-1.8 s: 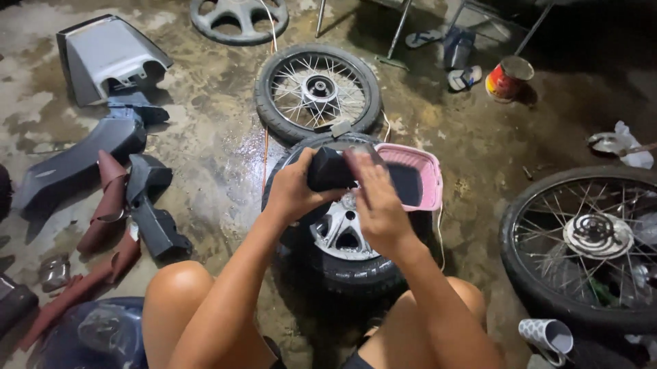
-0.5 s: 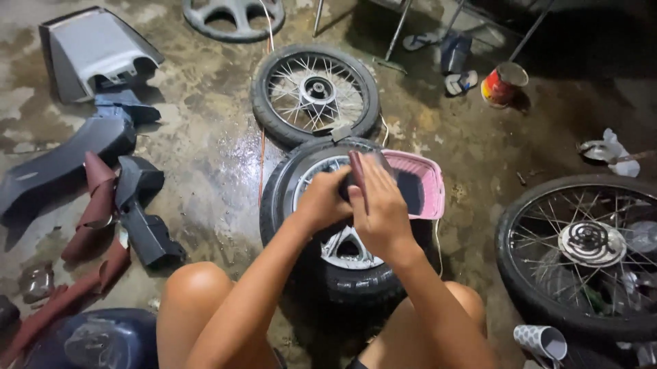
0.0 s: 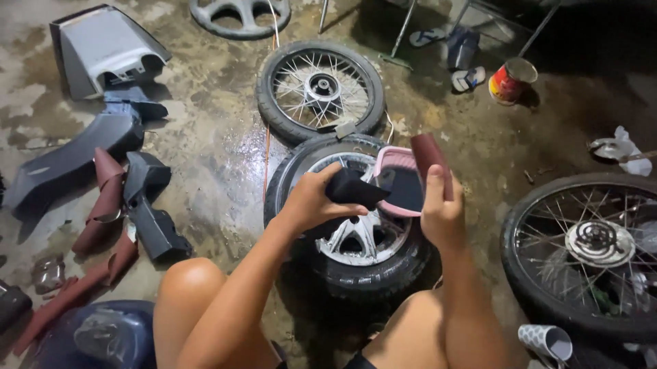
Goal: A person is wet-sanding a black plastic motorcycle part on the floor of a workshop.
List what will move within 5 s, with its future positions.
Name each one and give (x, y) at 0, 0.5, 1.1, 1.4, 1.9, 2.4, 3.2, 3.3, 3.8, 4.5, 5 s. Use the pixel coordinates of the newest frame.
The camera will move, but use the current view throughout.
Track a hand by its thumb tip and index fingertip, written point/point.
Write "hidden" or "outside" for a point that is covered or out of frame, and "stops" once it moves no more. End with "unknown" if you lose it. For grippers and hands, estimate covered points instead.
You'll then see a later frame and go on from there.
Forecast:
black plastic motorcycle part: (347, 192) (339, 187) (339, 183) (340, 185) (350, 188) (362, 194) (344, 187) (340, 186) (331, 188) (352, 181) (364, 176)
folded reddish-brown sandpaper: (429, 159) (384, 167) (366, 175) (367, 178) (368, 176) (378, 177) (411, 170) (393, 179) (394, 181) (371, 167) (385, 160)
left hand: (362, 213)/(341, 185) (361, 208)/(343, 162) (350, 204)/(345, 163) (353, 200)/(338, 160) (360, 209)/(348, 181) (364, 197)/(363, 192) (367, 211)/(330, 178) (364, 212)/(330, 176) (358, 209)/(327, 176) (355, 198)/(345, 177) (365, 182)/(357, 176)
right hand: (440, 169)/(425, 171) (374, 187)/(375, 159) (342, 200)/(363, 167) (344, 200)/(367, 169) (331, 210)/(366, 168) (343, 205)/(377, 172) (408, 185)/(405, 179) (386, 196)/(389, 164) (376, 199)/(383, 168) (333, 201)/(378, 154) (380, 164)/(392, 140)

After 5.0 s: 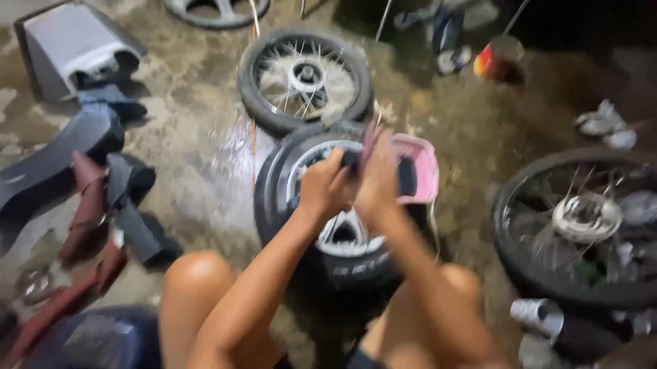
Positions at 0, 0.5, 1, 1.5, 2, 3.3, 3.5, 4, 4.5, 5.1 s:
black plastic motorcycle part: (349, 164) (347, 175) (307, 171) (309, 182) (307, 186) (340, 175) (295, 169) (281, 198) (289, 202) (307, 217)
folded reddish-brown sandpaper: (370, 147) (403, 150) (375, 160) (370, 163) (369, 166) (380, 147) (364, 170) (360, 169) (338, 195) (345, 199)
left hand: (351, 171)/(343, 165) (365, 193)/(332, 169) (343, 168)/(311, 167) (313, 146)/(303, 165) (315, 146)/(298, 164) (353, 156)/(331, 172) (289, 120)/(283, 147) (224, 126)/(247, 157) (244, 134)/(273, 149) (243, 142)/(270, 165)
right hand: (365, 151)/(376, 126) (412, 140)/(397, 133) (348, 181)/(363, 152) (343, 188)/(364, 162) (340, 188)/(366, 156) (366, 146)/(387, 122) (355, 174)/(358, 149) (365, 189)/(358, 175) (313, 217)/(319, 188) (326, 224)/(330, 190)

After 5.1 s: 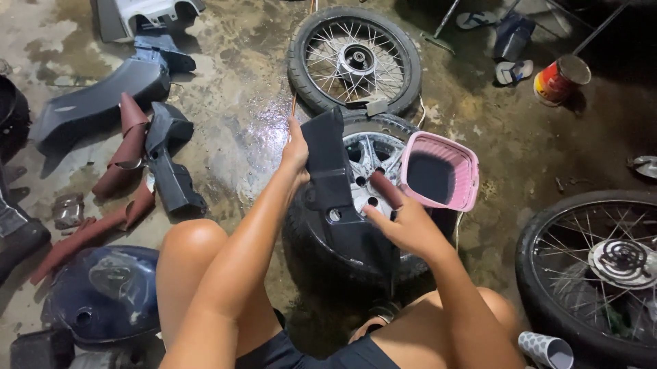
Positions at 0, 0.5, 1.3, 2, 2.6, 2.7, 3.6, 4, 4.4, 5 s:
black plastic motorcycle part: (339, 200) (336, 191) (323, 204) (341, 199) (350, 173) (348, 173) (314, 183) (315, 171) (323, 181) (342, 224)
folded reddish-brown sandpaper: (386, 189) (369, 198) (349, 209) (360, 217) (381, 188) (379, 188) (347, 192) (348, 187) (367, 194) (366, 240)
left hand: (291, 112)/(311, 141) (294, 122)/(307, 152) (304, 142)/(305, 173) (340, 137)/(327, 159) (326, 109)/(321, 131) (319, 114)/(317, 131) (275, 128)/(284, 151) (281, 106)/(290, 132) (280, 113)/(292, 139) (338, 157)/(331, 181)
right hand: (362, 210)/(371, 177) (339, 219)/(363, 193) (324, 235)/(352, 205) (343, 258)/(360, 216) (367, 228)/(378, 177) (361, 227)/(374, 176) (339, 232)/(347, 183) (338, 227)/(347, 177) (344, 236)/(365, 184) (356, 289)/(366, 237)

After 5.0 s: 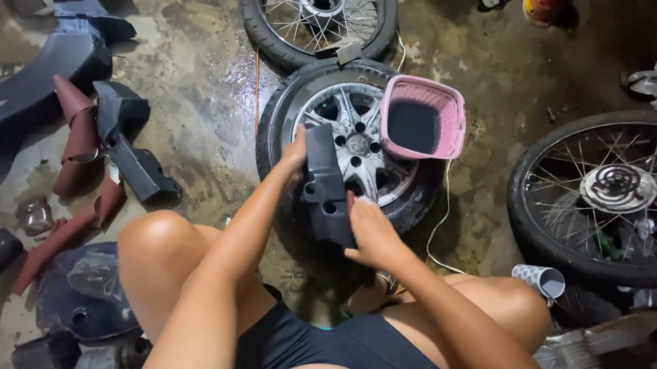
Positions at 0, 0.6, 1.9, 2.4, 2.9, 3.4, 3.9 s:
black plastic motorcycle part: (324, 190) (339, 190) (336, 195) (341, 181) (310, 177) (311, 189) (317, 189)
folded reddish-brown sandpaper: (351, 203) (351, 205) (352, 207) (385, 181) (424, 161) (422, 139) (407, 132)
left hand: (308, 118)/(307, 145) (348, 149)/(333, 142) (351, 210)/(306, 181) (338, 207)/(306, 168) (307, 171)/(326, 146) (334, 189)/(347, 184) (299, 181)/(304, 153)
right hand: (346, 253)/(350, 200) (320, 249)/(350, 207) (346, 220)/(350, 215) (380, 192)/(381, 180) (421, 174)/(420, 161) (419, 147)/(420, 137) (398, 136)/(400, 133)

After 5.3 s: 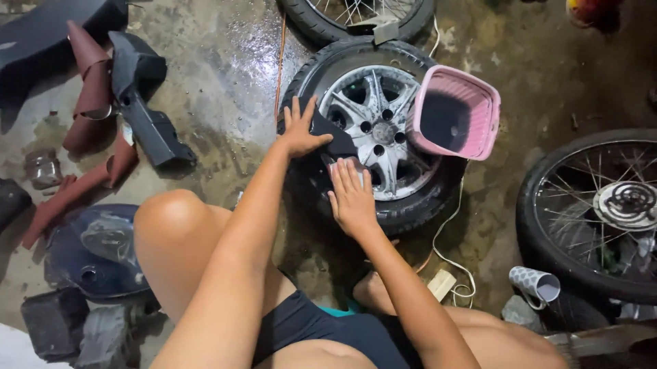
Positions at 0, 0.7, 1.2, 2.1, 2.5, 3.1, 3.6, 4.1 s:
black plastic motorcycle part: (331, 154) (342, 152) (339, 152) (340, 153) (339, 157) (341, 165) stops
folded reddish-brown sandpaper: (347, 167) (353, 174) (348, 166) (349, 167) (352, 169) (357, 182) (360, 174) (364, 162)
left hand: (332, 137)/(314, 96) (348, 135)/(322, 111) (345, 134)/(320, 109) (346, 134)/(323, 110) (347, 135)/(321, 113) stops
right hand: (328, 192)/(333, 167) (336, 196)/(337, 172) (336, 187)/(334, 164) (338, 185)/(349, 159) (327, 190)/(352, 161) (316, 219)/(354, 176) (317, 203)/(358, 166) (325, 175)/(366, 158)

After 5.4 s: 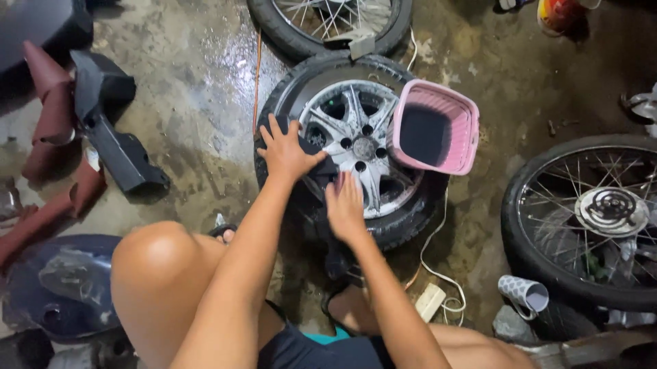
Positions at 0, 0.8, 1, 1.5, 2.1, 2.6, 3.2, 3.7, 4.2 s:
black plastic motorcycle part: (320, 184) (317, 199) (314, 202) (302, 197) (296, 193) (300, 194) (304, 191) (302, 185) (300, 186)
folded reddish-brown sandpaper: (341, 183) (321, 139) (320, 141) (314, 153) (303, 149) (301, 143) (291, 126) (288, 116) (289, 117)
left hand: (325, 153)/(298, 129) (306, 129)/(298, 127) (294, 124)/(296, 117) (286, 126)/(292, 114) (281, 123)/(281, 111) (271, 126)/(282, 118) (286, 135)/(283, 126) (279, 126)/(280, 123) (272, 127)/(281, 121)
right hand: (332, 193)/(333, 180) (314, 153)/(320, 134) (313, 157)/(317, 137) (306, 172)/(311, 147) (297, 169)/(302, 143) (299, 164)/(298, 138) (291, 143)/(290, 123) (284, 132)/(284, 110) (285, 133)/(286, 111)

